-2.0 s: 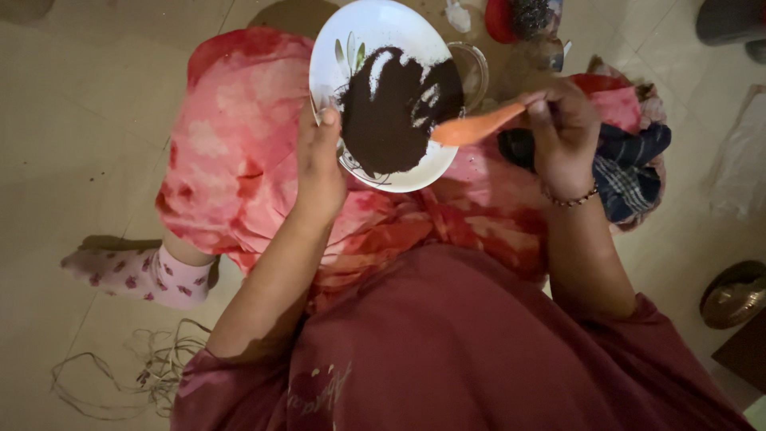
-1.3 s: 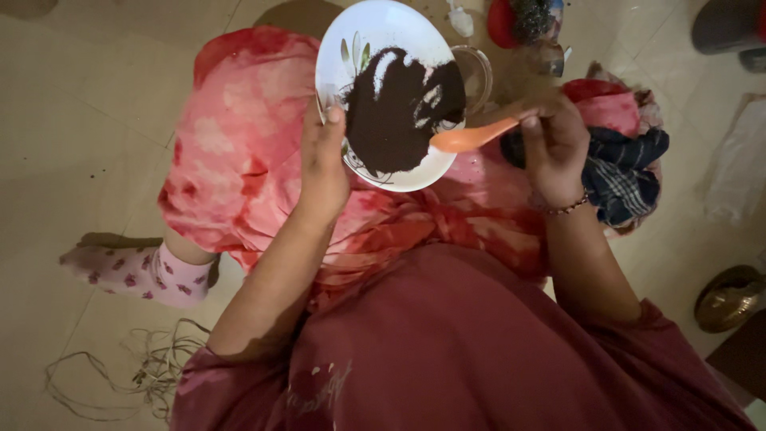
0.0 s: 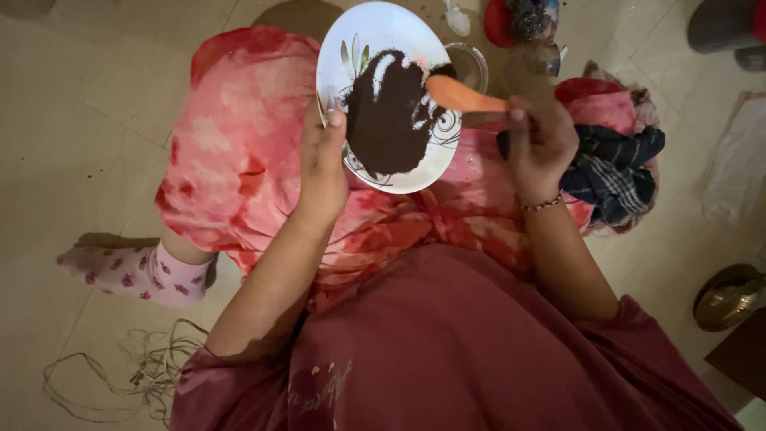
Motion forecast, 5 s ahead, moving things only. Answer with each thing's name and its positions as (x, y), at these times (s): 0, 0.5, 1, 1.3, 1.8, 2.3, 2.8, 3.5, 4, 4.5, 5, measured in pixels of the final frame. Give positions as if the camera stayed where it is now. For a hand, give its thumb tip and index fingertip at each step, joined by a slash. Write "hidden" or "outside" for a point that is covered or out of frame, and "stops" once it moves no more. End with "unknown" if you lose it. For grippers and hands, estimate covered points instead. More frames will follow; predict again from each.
white floral plate: (389, 97) (389, 98) (391, 101) (391, 102) (385, 99) (364, 89) (366, 89) (366, 89) (367, 87) (369, 90) (370, 96)
orange plastic spoon: (467, 98) (479, 80) (493, 65) (485, 74) (522, 63) (523, 72) (517, 72) (534, 20) (529, 31) (517, 34) (523, 29)
pile of dark brown powder: (387, 120) (386, 121) (388, 122) (390, 124) (382, 120) (363, 109) (364, 107) (364, 107) (366, 105) (367, 108) (368, 115)
left hand: (338, 116)/(344, 81) (337, 113)/(342, 78) (340, 115)/(348, 82) (339, 115)/(348, 81) (329, 112)/(338, 80) (294, 105)/(310, 74) (296, 103)/(313, 70) (298, 104)/(311, 69) (300, 103)/(312, 67) (304, 104)/(315, 67) (305, 98)/(320, 64)
right hand: (523, 107)/(524, 105) (533, 99)/(530, 94) (536, 92)/(534, 89) (537, 91)/(532, 85) (573, 92)/(570, 82) (578, 85)/(571, 81) (577, 74)/(573, 68) (565, 39)/(563, 34) (547, 43)/(555, 32) (543, 43)/(549, 35) (552, 40)/(557, 32)

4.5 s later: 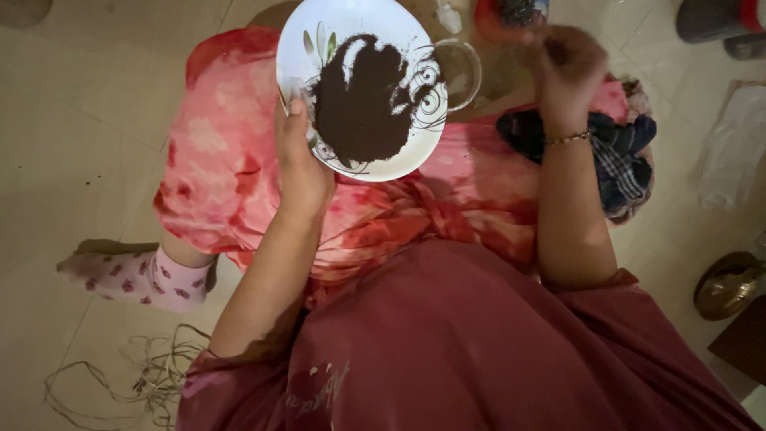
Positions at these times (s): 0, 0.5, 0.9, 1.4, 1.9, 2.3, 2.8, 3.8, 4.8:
orange plastic spoon: (509, 29) (515, 25) (520, 11) hidden hidden hidden (448, 40) stops
left hand: (297, 101)/(307, 64) (297, 95)/(312, 61) (298, 99)/(316, 67) (299, 102)/(328, 77) (295, 105)/(325, 84) (303, 109)/(328, 91) (304, 106)/(332, 83) (299, 99)/(324, 82) (296, 101)/(318, 81)
right hand: (535, 37)/(541, 28) (544, 34)/(549, 26) (546, 31)/(550, 20) (394, 178)/(367, 145) (404, 193)/(382, 165) (425, 194)/(394, 154) (435, 170)/(409, 135) (450, 132)/(444, 71) (486, 106)/(473, 75)

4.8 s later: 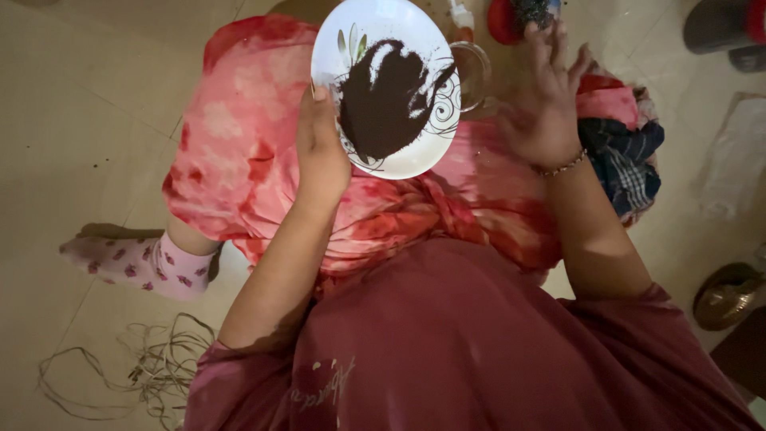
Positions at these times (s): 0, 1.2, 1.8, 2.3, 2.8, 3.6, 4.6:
white floral plate: (385, 86) (405, 94) (403, 99) (405, 95) (403, 90) (402, 91) (400, 96)
pile of dark brown powder: (384, 105) (400, 105) (408, 107) (411, 103) (409, 96) (404, 97) (403, 103)
left hand: (319, 90)/(340, 72) (340, 101)/(355, 82) (342, 105)/(357, 85) (343, 107)/(355, 87) (342, 104)/(356, 86) (337, 98)/(363, 90) (340, 103)/(361, 93)
right hand: (501, 106)/(490, 74) (396, 219)/(378, 153) (440, 196)/(414, 134) (449, 191)/(422, 147) (462, 168)/(444, 115) (467, 144)/(458, 103) (437, 200)/(407, 144)

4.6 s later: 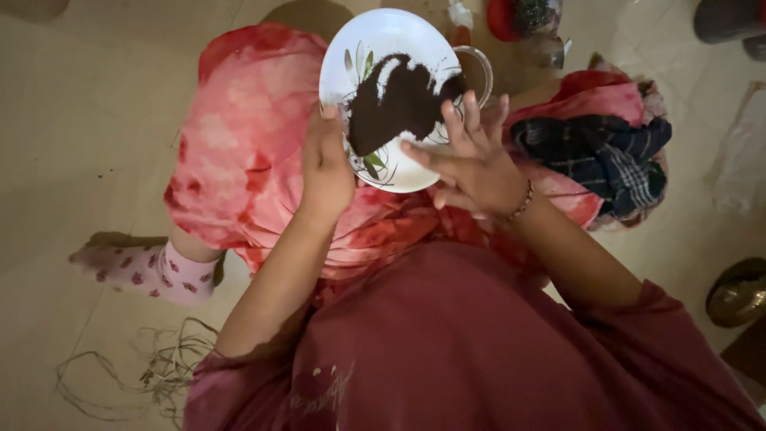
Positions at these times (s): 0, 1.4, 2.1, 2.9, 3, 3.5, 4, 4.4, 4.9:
white floral plate: (393, 101) (391, 99) (392, 101) (395, 102) (394, 101) (402, 107) stops
right hand: (434, 203)/(403, 146) (444, 138)/(432, 82) (452, 143)/(443, 76) (464, 134)/(467, 72) (472, 138)/(472, 78) (468, 142)/(464, 81) (410, 224)/(365, 151) (370, 218)/(360, 151) (382, 199)/(373, 131)

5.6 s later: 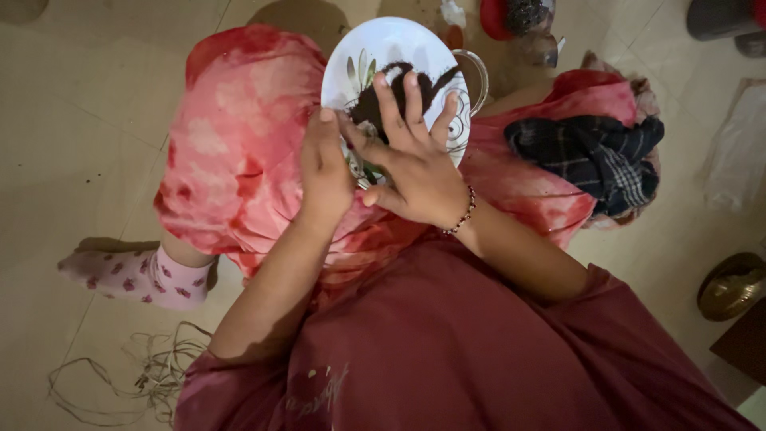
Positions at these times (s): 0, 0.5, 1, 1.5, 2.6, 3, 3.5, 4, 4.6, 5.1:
white floral plate: (395, 108) (398, 107) (398, 112) (402, 114) (406, 117) (404, 119) (405, 115) (408, 118) (405, 111) (404, 110)
pile of dark brown powder: (390, 102) (397, 97) (402, 97) (403, 98) (412, 101) (416, 118) (423, 107) (426, 111) (427, 102) (435, 92)
left hand: (325, 114)/(350, 114) (337, 122)/(350, 107) (336, 121)/(356, 117) (345, 129)/(357, 125) (348, 129)/(358, 142) (345, 126)/(359, 133) (347, 123)/(359, 133) (347, 122)/(360, 130) (344, 120)/(361, 122) (344, 120)/(358, 111)
right hand: (356, 195)/(354, 141) (358, 179)/(355, 100) (367, 166)/(376, 97) (356, 161)/(356, 92) (378, 116)/(393, 78) (401, 113)/(423, 71) (433, 192)/(392, 118) (407, 226)/(382, 143) (407, 201)/(395, 121) (416, 172)/(420, 104)

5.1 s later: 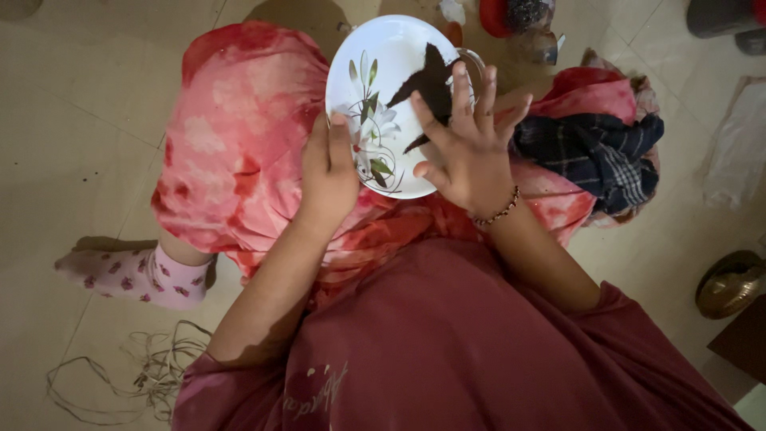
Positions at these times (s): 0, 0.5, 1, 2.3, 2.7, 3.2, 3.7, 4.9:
white floral plate: (399, 107) (400, 107) (395, 104) (399, 123) (399, 129) (397, 129) (391, 132) (386, 126)
pile of dark brown powder: (430, 87) (429, 80) (423, 81) (433, 102) (433, 121) (436, 124) (433, 129) (426, 114)
left hand: (338, 118)/(352, 108) (339, 118)/(353, 124) (338, 120)/(350, 129) (340, 125)/(356, 129) (339, 127)/(357, 124) (331, 125)/(346, 128) (324, 127)/(338, 141) (326, 121)/(341, 141)
right hand: (412, 169)/(415, 100) (384, 183)/(381, 104) (382, 160)/(392, 88) (397, 134)/(423, 77) (426, 124)/(429, 72) (476, 69)/(430, 70) (496, 59)/(435, 82) (426, 208)/(404, 137)

